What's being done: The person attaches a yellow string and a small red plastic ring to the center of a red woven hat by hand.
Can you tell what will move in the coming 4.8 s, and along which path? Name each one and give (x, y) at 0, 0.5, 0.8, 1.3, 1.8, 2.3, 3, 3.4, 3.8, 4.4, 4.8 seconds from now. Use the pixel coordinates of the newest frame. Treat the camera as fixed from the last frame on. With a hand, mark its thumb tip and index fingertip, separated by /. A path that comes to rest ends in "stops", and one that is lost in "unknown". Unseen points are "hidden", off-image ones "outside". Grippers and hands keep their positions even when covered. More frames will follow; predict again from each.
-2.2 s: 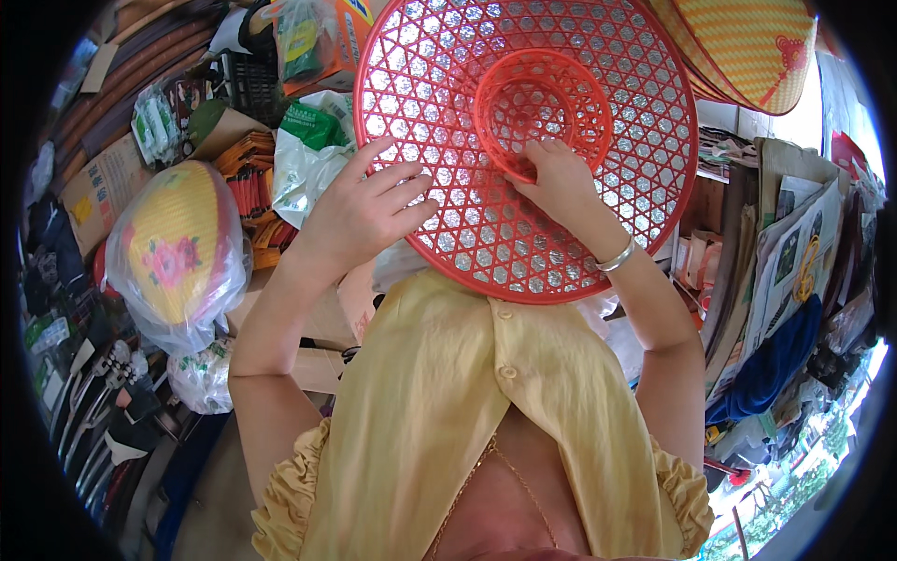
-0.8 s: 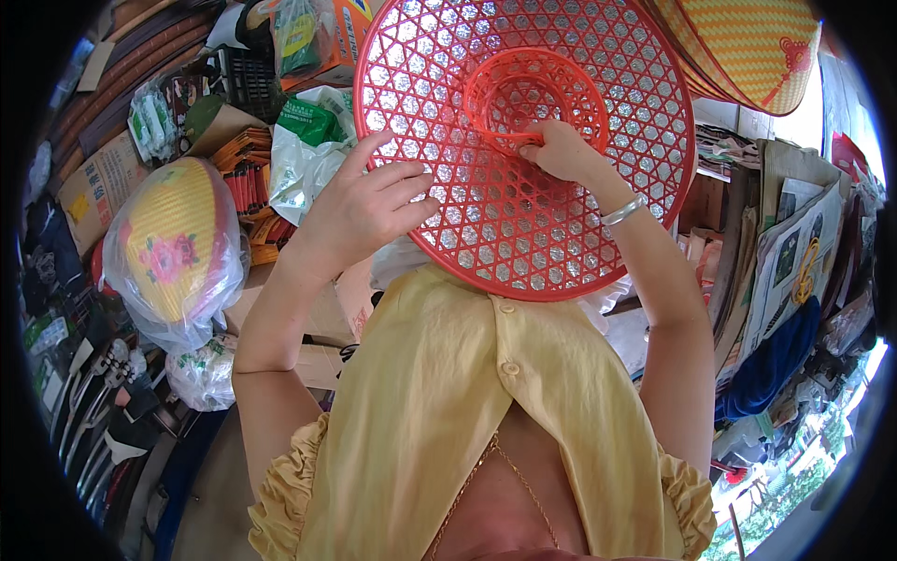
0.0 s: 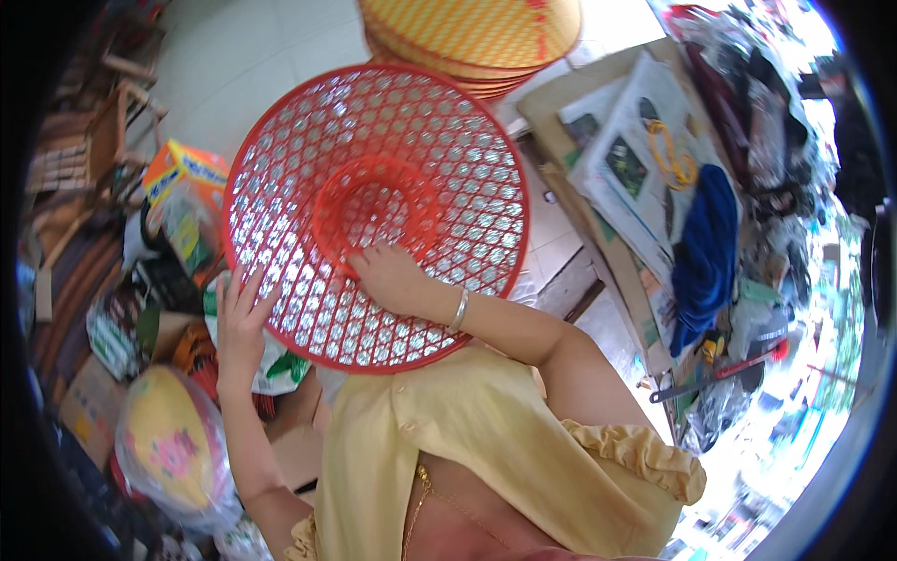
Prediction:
yellow string: (671, 156) (660, 140) (652, 135) (356, 253) (330, 272) (330, 248) (357, 199) (369, 187) (350, 218) (345, 216) (375, 205)
left hand: (257, 309)/(272, 289) (316, 228)/(324, 195) (324, 232)/(319, 182) (327, 243)/(363, 228) (187, 264)/(187, 268) (225, 220)/(236, 214) (334, 211)/(329, 186) (338, 215)/(336, 200) (323, 210)/(313, 188) (327, 224)/(320, 206) (329, 238)/(321, 218)
right hand: (362, 281)/(360, 264) (674, 175)/(674, 158) (660, 166)/(663, 160) (392, 270)/(385, 258) (501, 226)/(500, 248) (473, 203)/(478, 223) (369, 177)/(351, 186) (348, 208)/(338, 201) (362, 188)/(356, 187) (349, 197)/(345, 192) (341, 220)/(339, 218)

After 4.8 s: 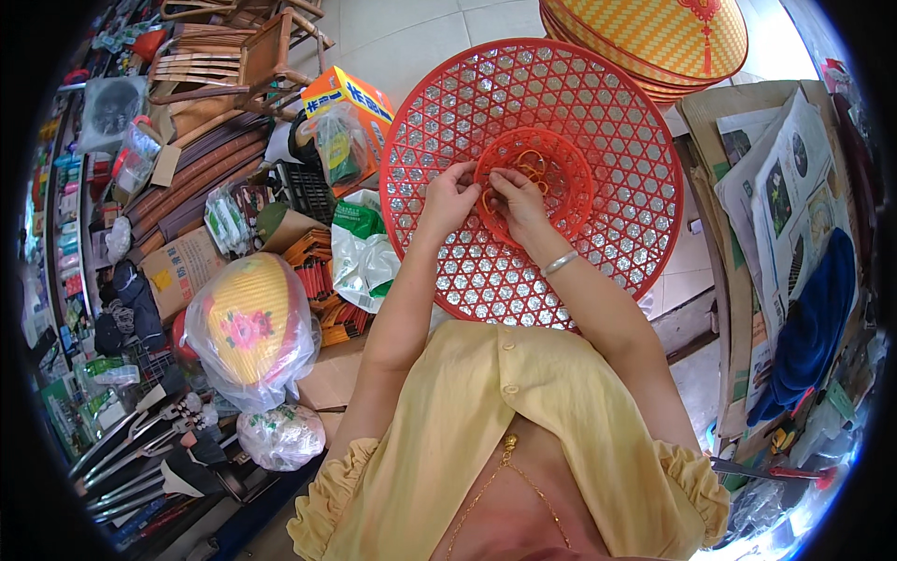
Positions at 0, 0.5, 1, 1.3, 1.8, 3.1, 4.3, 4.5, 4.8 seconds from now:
left hand: (478, 185)/(475, 166) (469, 180)/(474, 166) (464, 178)/(464, 182) (470, 175)/(478, 179) (477, 179)/(478, 170) (473, 184)/(469, 178) (468, 174)/(466, 167) (470, 173)/(470, 156) (470, 172)/(474, 162)
right hand: (494, 174)/(492, 171) (482, 176)/(481, 174) (488, 179)/(491, 178) (489, 181)/(493, 182) (492, 172)/(491, 174) (491, 178)/(492, 165) (475, 178)/(473, 170) (483, 172)/(482, 164) (483, 173)/(483, 166)

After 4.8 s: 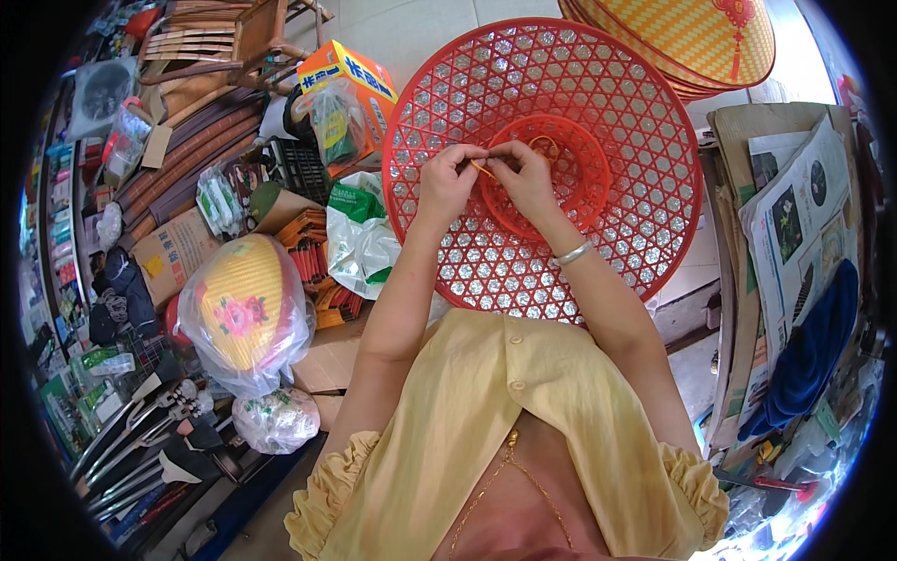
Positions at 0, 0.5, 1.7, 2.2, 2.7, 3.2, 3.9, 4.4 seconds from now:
yellow string: (544, 150) (542, 147) (494, 169) (488, 168) (538, 150) (541, 146) (533, 141) (529, 142)
left hand: (475, 160)/(480, 150) (479, 160)/(484, 151) (483, 168)/(476, 157) (482, 172)/(476, 163) (477, 164)/(476, 157) (480, 161)/(479, 152) (483, 144)/(483, 149) (491, 160)/(497, 140)
right hand: (489, 161)/(489, 154) (498, 155)/(497, 151) (550, 126)/(508, 129) (527, 136)/(499, 144) (487, 162)/(484, 154) (492, 154)/(490, 154) (507, 148)/(505, 151) (504, 149)/(501, 153)

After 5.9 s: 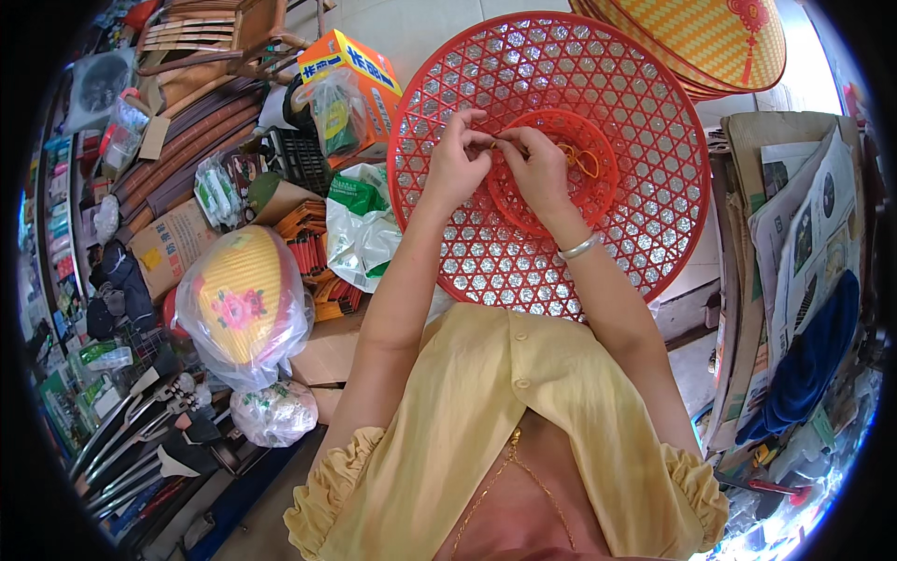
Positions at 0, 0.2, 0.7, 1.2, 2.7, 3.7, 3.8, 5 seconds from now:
yellow string: (577, 160) (578, 161) (576, 170) (510, 153) (582, 187) (614, 148) (583, 157) (559, 182)
left hand: (488, 146)/(480, 118) (490, 148)/(481, 118) (489, 153)/(487, 146) (477, 132)/(478, 124) (505, 131)/(517, 111) (476, 163)/(487, 141) (470, 158)/(485, 138) (477, 151)/(491, 134)
right hand: (505, 143)/(509, 136) (506, 147)/(510, 145) (504, 146)/(499, 152) (527, 158)/(536, 172) unknown

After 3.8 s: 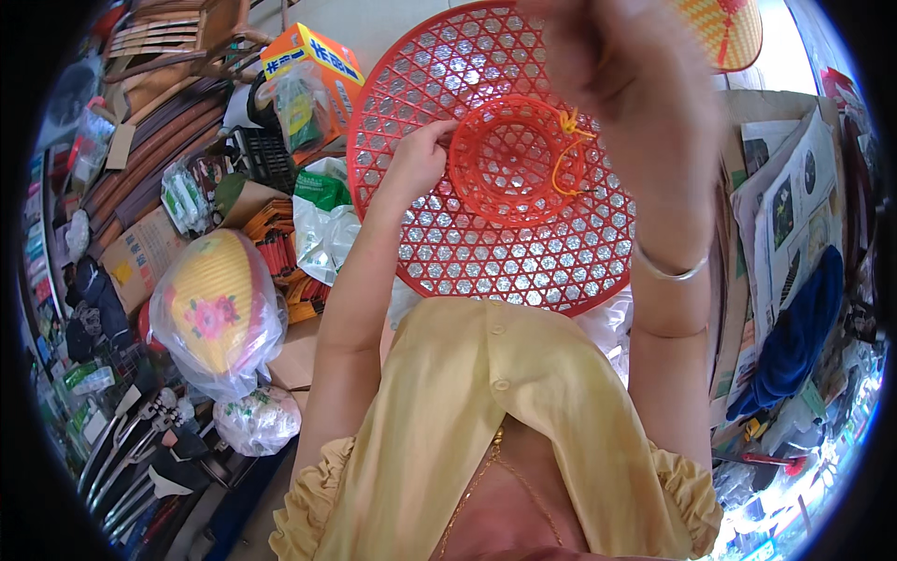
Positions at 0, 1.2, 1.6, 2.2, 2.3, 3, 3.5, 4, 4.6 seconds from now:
yellow string: (570, 132) (534, 167) (529, 163) (528, 163) (529, 161) (534, 166) (564, 193) (480, 129) (481, 116)
left hand: (442, 143)/(457, 122) (449, 135)/(463, 118) (448, 137)/(463, 118) (448, 134)/(461, 115) (450, 133)/(459, 117) (452, 120)/(450, 117) (450, 116)/(453, 112) (472, 125)/(469, 117) (469, 126)/(467, 116)
right hand: (606, 5)/(539, 27) (472, 140)/(464, 146) (469, 138)/(466, 138) (465, 138)/(466, 141) (467, 136)/(466, 139) (469, 135)/(469, 139) (475, 138)/(476, 140) (486, 135)/(487, 137) (499, 96)/(503, 91)

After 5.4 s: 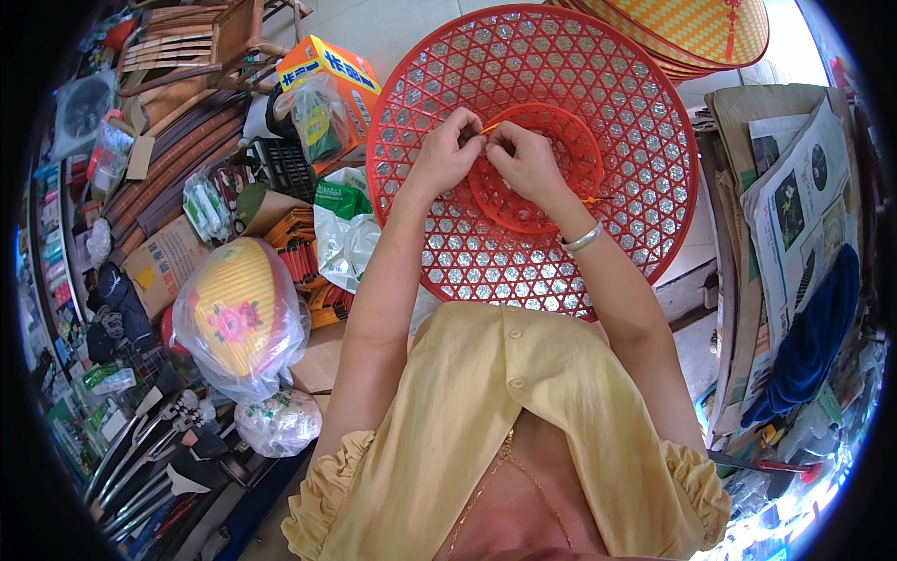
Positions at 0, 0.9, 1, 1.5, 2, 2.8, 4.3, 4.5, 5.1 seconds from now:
yellow string: (491, 129) (479, 135) (476, 136) (475, 137) (475, 139) (476, 137) (483, 127) stops
left hand: (480, 138)/(474, 128) (469, 141)/(462, 129) (471, 143)/(465, 129) (472, 143)/(467, 128) (470, 139)/(470, 128) (451, 122)/(442, 103) (470, 135)/(477, 123) (466, 132)/(476, 121) (469, 123)/(467, 114)
right hand: (488, 148)/(495, 145) (483, 145)/(484, 149) (482, 145)/(483, 148) (483, 143)/(484, 137) (482, 133)/(478, 127) (496, 138)/(495, 145) (493, 150)/(498, 134) stops

